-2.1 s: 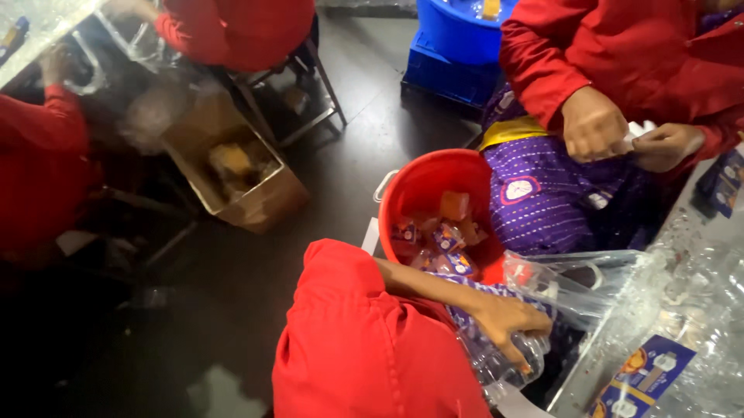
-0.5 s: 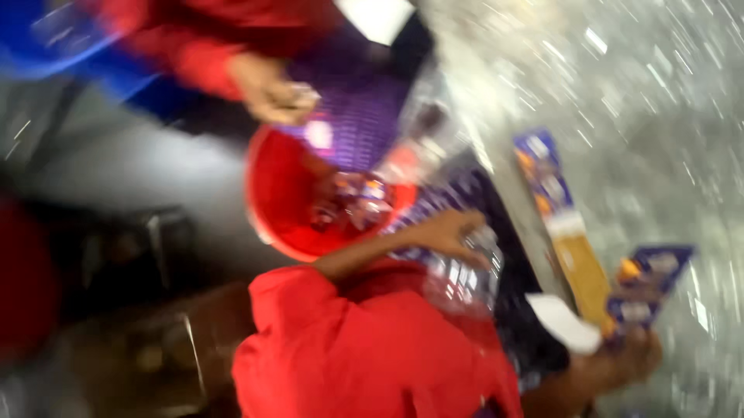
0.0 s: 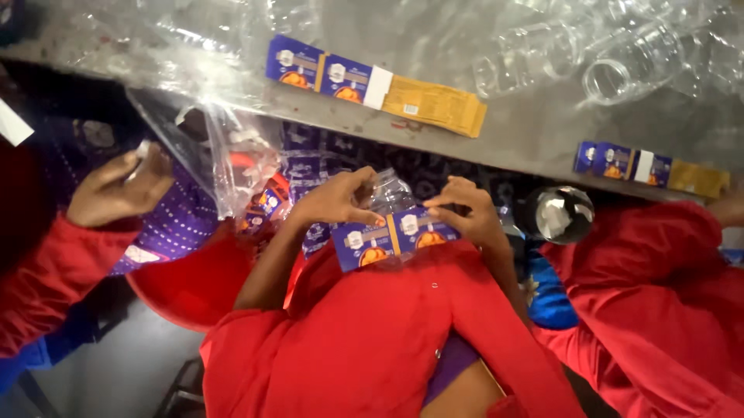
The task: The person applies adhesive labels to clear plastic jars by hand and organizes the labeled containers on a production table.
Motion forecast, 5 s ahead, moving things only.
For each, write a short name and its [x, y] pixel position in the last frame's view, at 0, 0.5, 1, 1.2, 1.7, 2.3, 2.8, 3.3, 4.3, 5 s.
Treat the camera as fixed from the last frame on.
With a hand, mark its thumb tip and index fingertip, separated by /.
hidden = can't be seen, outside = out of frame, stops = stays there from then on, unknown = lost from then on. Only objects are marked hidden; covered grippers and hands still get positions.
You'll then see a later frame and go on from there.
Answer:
clear plastic jar: [392, 216] [402, 222] [415, 144] [398, 116] [431, 131] [262, 251] hidden hidden hidden hidden
purple and gold label: [393, 236] [407, 236] [417, 148] [406, 125] [435, 129] [245, 258] hidden hidden hidden hidden
purple and gold label: hidden hidden hidden hidden hidden [401, 102] [386, 105] [394, 105] [391, 194] [413, 191]
left hand: [379, 222]/[369, 195] [380, 237]/[380, 202] [383, 156]/[374, 139] [391, 146]/[362, 131] [404, 173]/[385, 151] [307, 209]/[282, 199] [440, 142]/[444, 132] [438, 143]/[444, 137] [411, 174]/[416, 156] [416, 180]/[419, 168]
right hand: [438, 217]/[437, 207] [435, 202]/[437, 194] [432, 164]/[443, 146] [413, 176]/[413, 164] [436, 162]/[437, 148] [505, 152]/[509, 145] [492, 160]/[495, 152] [475, 157]/[491, 142] [461, 150]/[456, 142] [446, 159]/[437, 156]

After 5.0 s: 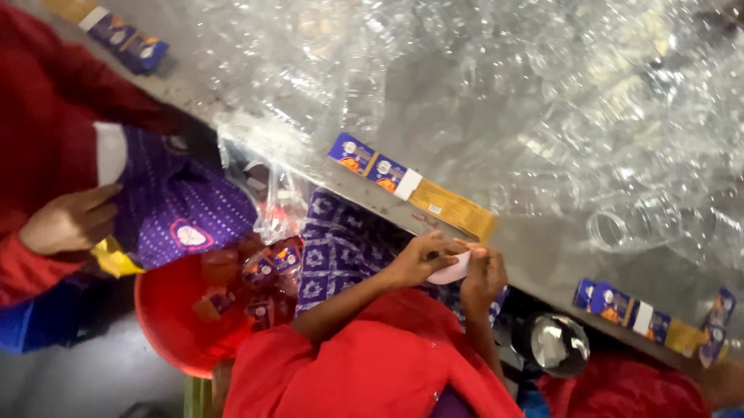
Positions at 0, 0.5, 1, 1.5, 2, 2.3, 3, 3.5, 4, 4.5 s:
clear plastic jar: [537, 192] [537, 192] [537, 192] [537, 192] [537, 192] [537, 192] [552, 206] [461, 220] [438, 295] [446, 309]
purple and gold label: [451, 269] [454, 223] [491, 310] [494, 320] [516, 315] [524, 284] [661, 338] [574, 280] [500, 305] [477, 318]
left hand: [454, 262]/[459, 252] [433, 208]/[437, 213] [490, 295]/[493, 290] [502, 294]/[512, 286] [508, 299]/[518, 285] [517, 277]/[524, 261] [551, 234]/[574, 188] [465, 228]/[458, 197] [450, 279]/[448, 256] [438, 304]/[454, 263]
right hand: [484, 249]/[476, 245] [441, 282]/[453, 268] [510, 292]/[515, 291] [517, 293]/[534, 275] [593, 320]/[588, 313] [603, 345]/[611, 344] [632, 333]/[629, 332] [580, 303]/[585, 303] [522, 302]/[524, 298] [488, 302]/[494, 296]

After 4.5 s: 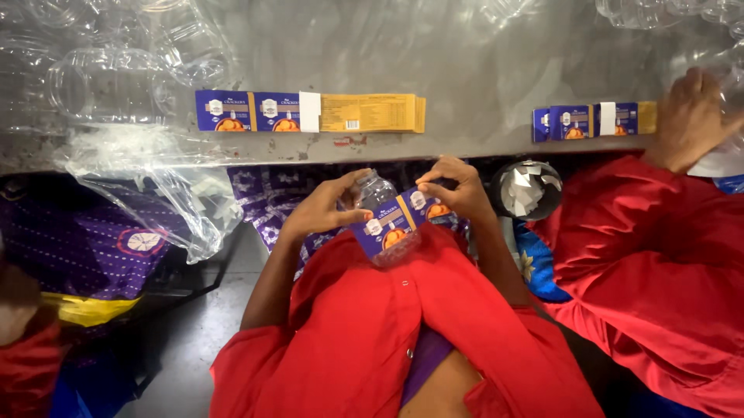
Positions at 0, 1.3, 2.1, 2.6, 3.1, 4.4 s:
clear plastic jar: [384, 218] [385, 133] [318, 15] stops
purple and gold label: [401, 219] [390, 130] [316, 47] stops
purple and gold label: hidden hidden [315, 105] [343, 109] [404, 134] [403, 177]
left hand: [371, 220]/[370, 169] [370, 164]/[349, 122] [383, 127]/[386, 104] [410, 123]/[415, 109] [391, 158]/[391, 116] [407, 162]/[415, 149]
right hand: [418, 190]/[422, 181] [392, 153]/[393, 139] [438, 126]/[440, 118] [409, 138]/[419, 119] [446, 129]/[443, 118] [420, 152]/[427, 125]

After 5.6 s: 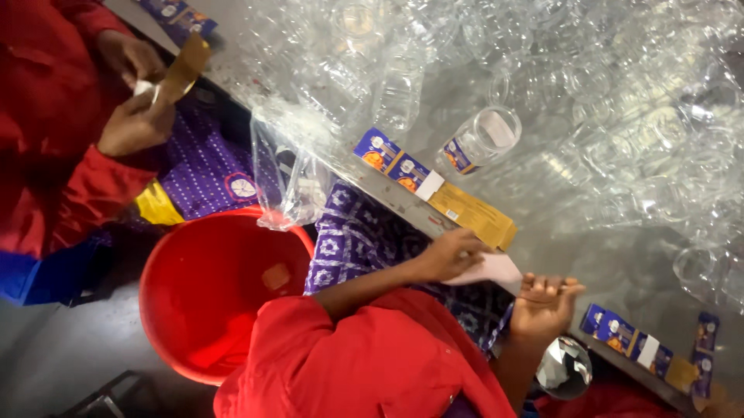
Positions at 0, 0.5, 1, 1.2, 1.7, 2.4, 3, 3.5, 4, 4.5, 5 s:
clear plastic jar: [331, 83] [331, 83] [331, 83] [331, 83] [331, 83] [331, 83] [352, 123] [444, 293] [450, 308] [491, 224] [498, 246]
purple and gold label: [488, 272] [424, 249] [447, 294] [456, 304] [468, 268] [613, 331] [594, 282] [441, 311] [453, 317] [493, 233] [509, 247]
left hand: [481, 264]/[491, 254] [415, 190]/[425, 190] [475, 276]/[471, 270] [481, 288]/[493, 280] [473, 263]/[482, 254] [300, 88]/[289, 71] [351, 143]/[353, 142] [440, 280]/[448, 261] [436, 305]/[440, 280] [470, 244]/[464, 220] [475, 260]/[467, 240]
right hand: [568, 289]/[560, 282] [508, 295]/[506, 293] [485, 272]/[494, 259] [505, 280]/[500, 268] [569, 339]/[574, 340] [610, 329]/[607, 320] [599, 315]/[605, 319] [477, 305]/[480, 296] [480, 297]/[482, 292] [502, 274]/[530, 273] [508, 269]/[514, 262]

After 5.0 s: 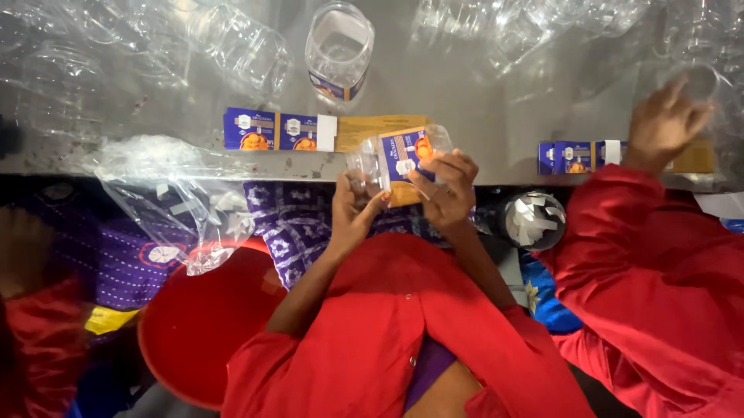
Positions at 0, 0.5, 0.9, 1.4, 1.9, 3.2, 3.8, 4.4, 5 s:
clear plastic jar: [338, 55] [336, 51] [251, 229] hidden hidden hidden hidden hidden hidden
purple and gold label: [332, 87] [300, 161] [275, 216] hidden hidden hidden hidden hidden hidden
clear plastic jar: [401, 163] [322, 140] [233, 333] hidden hidden hidden hidden hidden hidden
purple and gold label: [407, 160] [325, 149] [238, 339] hidden hidden hidden hidden hidden hidden
purple and gold label: hidden hidden hidden [316, 140] [334, 131] [408, 212] [408, 200] [413, 218] [395, 184]
left hand: [385, 192]/[368, 178] [345, 82]/[328, 53] [239, 272]/[241, 264] [319, 191]/[315, 181] [399, 140]/[396, 136] [409, 196]/[413, 187] [404, 191]/[408, 180] [410, 205]/[412, 196] [374, 172]/[374, 172]
right hand: [413, 185]/[411, 176] [384, 157]/[395, 118] [389, 153]/[387, 131] [391, 150]/[382, 141] [418, 142]/[440, 107] [422, 191]/[420, 172] [428, 182]/[426, 169] [429, 196]/[422, 190] [396, 227]/[402, 201]

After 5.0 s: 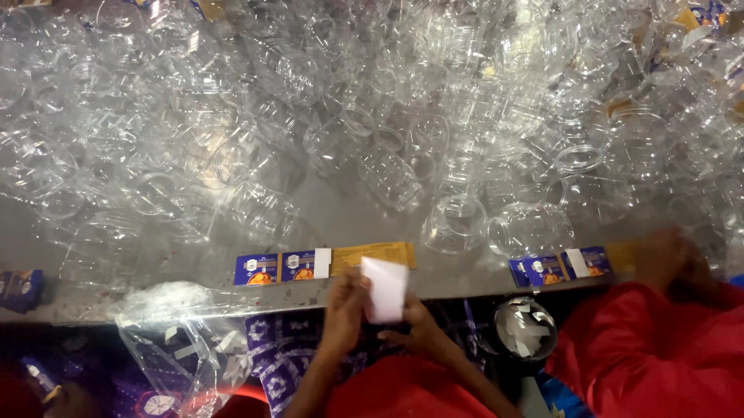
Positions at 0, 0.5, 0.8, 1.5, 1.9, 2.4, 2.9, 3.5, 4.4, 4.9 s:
purple and gold label: [384, 290] [376, 344] [397, 316] [395, 329] [398, 333] [389, 308] [192, 327] [299, 300] [379, 334] [390, 342]
left hand: [362, 281]/[362, 281] [327, 286]/[336, 292] [392, 313]/[388, 303] [399, 309]/[405, 292] [405, 310]/[410, 292] [382, 297]/[379, 281] [176, 333]/[148, 327] [272, 292]/[280, 289] [381, 320]/[384, 296] [388, 322]/[396, 298]
right hand: [391, 331]/[394, 306] [442, 289]/[440, 288] [408, 289]/[409, 290] [416, 281]/[408, 275] [419, 285]/[411, 280] [426, 285]/[423, 269] [566, 251]/[561, 233] [509, 263]/[507, 252] [417, 282]/[406, 275] [424, 287]/[419, 287]

